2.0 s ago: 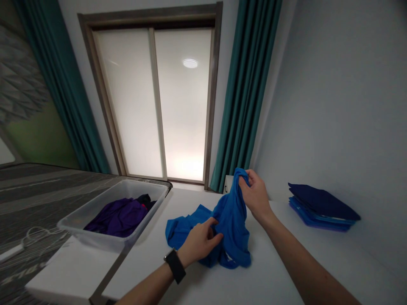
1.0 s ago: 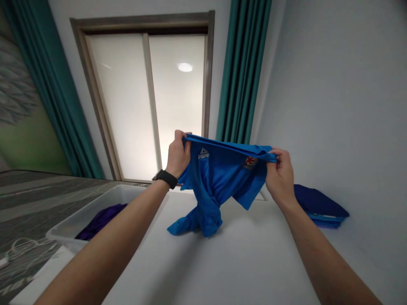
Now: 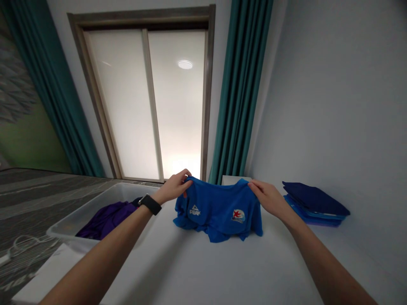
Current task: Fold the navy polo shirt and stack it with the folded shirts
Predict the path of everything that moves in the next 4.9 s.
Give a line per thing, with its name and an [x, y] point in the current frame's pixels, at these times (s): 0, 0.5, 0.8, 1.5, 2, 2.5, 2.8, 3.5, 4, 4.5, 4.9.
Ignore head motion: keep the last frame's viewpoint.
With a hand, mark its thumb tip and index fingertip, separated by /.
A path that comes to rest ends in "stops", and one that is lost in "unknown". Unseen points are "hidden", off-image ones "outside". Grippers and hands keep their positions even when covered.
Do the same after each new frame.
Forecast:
bright blue T-shirt with white logos: [218, 209] [212, 229] [215, 228] [218, 249] [221, 250] [225, 241] [207, 210] [217, 224] [220, 223] [217, 178] [224, 168]
left hand: [193, 182]/[192, 182] [192, 199]/[190, 204] [192, 205]/[193, 206] [199, 193]/[201, 194] [206, 205]/[206, 196] [206, 250]/[198, 248] [188, 171]/[187, 174] [193, 187]/[196, 183] [212, 206]/[212, 210] [190, 152]/[195, 146] [180, 135]/[185, 127]
right hand: [248, 185]/[247, 193] [228, 221]/[234, 230] [215, 243]/[217, 236] [219, 221]/[211, 224] [211, 204]/[214, 207] [235, 187]/[235, 190] [249, 170]/[250, 175] [247, 180]/[246, 188] [248, 184]/[246, 190] [264, 162]/[260, 166] [275, 153]/[268, 155]

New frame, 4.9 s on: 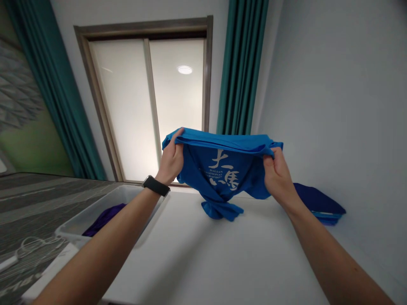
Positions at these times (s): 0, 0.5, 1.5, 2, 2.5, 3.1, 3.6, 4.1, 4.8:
bright blue T-shirt with white logos: [221, 169] [218, 229] [215, 199] [212, 209] [211, 224] [211, 225] [212, 231] [211, 234] [220, 233]
left hand: [181, 139]/[185, 132] [201, 189]/[202, 192] [189, 193]/[192, 191] [186, 221]/[189, 218] [180, 250]/[182, 250] [187, 252]/[190, 257] [192, 251]/[201, 252] [198, 214]/[198, 205] [194, 214]/[191, 208]
right hand: [266, 155]/[261, 157] [232, 191]/[233, 194] [241, 197]/[238, 199] [242, 223]/[241, 227] [255, 261]/[248, 259] [249, 260]/[240, 258] [255, 264]/[241, 268] [228, 220]/[225, 212] [248, 219]/[250, 213]

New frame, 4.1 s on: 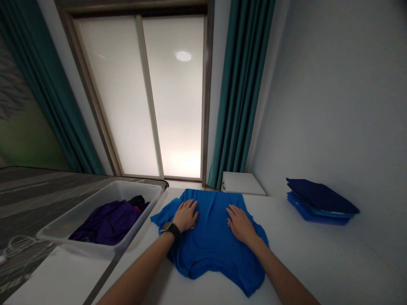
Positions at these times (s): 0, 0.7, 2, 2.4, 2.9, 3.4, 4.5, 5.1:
bright blue T-shirt with white logos: [212, 233] [221, 232] [216, 227] [217, 226] [219, 228] [212, 228] [217, 210] [217, 199]
left hand: [197, 212]/[198, 202] [193, 212]/[190, 205] [187, 187]/[186, 187] [181, 190]/[178, 188] [179, 189]/[180, 187] [179, 202]/[179, 200] [180, 182]/[182, 185] [176, 186]/[178, 184]
right hand: [230, 218]/[227, 209] [251, 217]/[253, 210] [236, 227]/[232, 219] [237, 227]/[233, 220] [257, 218]/[258, 212] [234, 227]/[226, 227] [254, 187]/[253, 181] [257, 191]/[256, 183]

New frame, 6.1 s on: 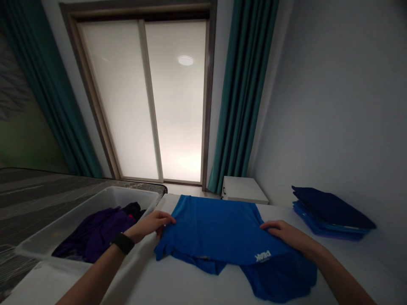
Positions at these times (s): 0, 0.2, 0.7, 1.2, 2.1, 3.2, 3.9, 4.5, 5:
bright blue T-shirt with white logos: [223, 237] [222, 235] [217, 231] [221, 247] [218, 245] [217, 244] [217, 240] [220, 239] [220, 241]
left hand: [173, 220]/[175, 225] [180, 209]/[180, 211] [170, 212]/[175, 207] [168, 232]/[169, 233] [177, 195]/[176, 199] [177, 195]/[175, 198] [172, 195]/[172, 198] [187, 205]/[189, 198] [183, 202]/[181, 195]
right hand: [268, 231]/[260, 229] [261, 217]/[253, 211] [272, 224]/[262, 210] [276, 259]/[266, 249] [266, 206]/[265, 209] [267, 203]/[266, 205] [187, 208]/[188, 200] [192, 209]/[194, 201] [205, 204]/[208, 198]

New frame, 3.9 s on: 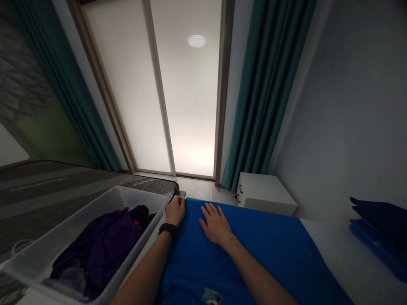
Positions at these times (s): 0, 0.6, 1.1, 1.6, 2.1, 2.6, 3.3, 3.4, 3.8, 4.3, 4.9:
left hand: [182, 199]/[183, 201] [200, 213]/[202, 203] [195, 208]/[193, 198] [203, 207]/[197, 198] [203, 208]/[198, 198] [203, 207]/[198, 197] [296, 231]/[296, 221] [300, 233]/[299, 224] [295, 230]/[299, 228] [294, 231]/[299, 229] [306, 237]/[299, 221]
right hand: [200, 218]/[201, 206] [206, 220]/[208, 208] [222, 214]/[225, 204] [221, 214]/[225, 203] [250, 218]/[252, 207] [268, 226]/[270, 214] [318, 236]/[306, 229] [317, 236]/[308, 232] [308, 229]/[307, 229] unknown

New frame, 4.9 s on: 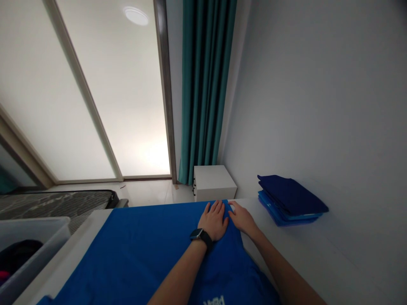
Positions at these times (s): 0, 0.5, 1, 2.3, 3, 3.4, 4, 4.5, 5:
bright blue T-shirt with white logos: [167, 268] [167, 268] [168, 272] [173, 280] [163, 284] [159, 290] [157, 292] [156, 287] [156, 292]
left hand: [228, 217]/[226, 205] [229, 218]/[226, 204] [228, 217]/[226, 205] [136, 263]/[144, 241] [147, 283]/[153, 253] [141, 294]/[149, 278] outside outside outside
right hand: [231, 212]/[228, 204] [244, 241]/[236, 225] [247, 248]/[239, 231] [241, 247]/[238, 233] [161, 293]/[167, 258] [167, 288]/[167, 263] outside/[198, 304] outside outside

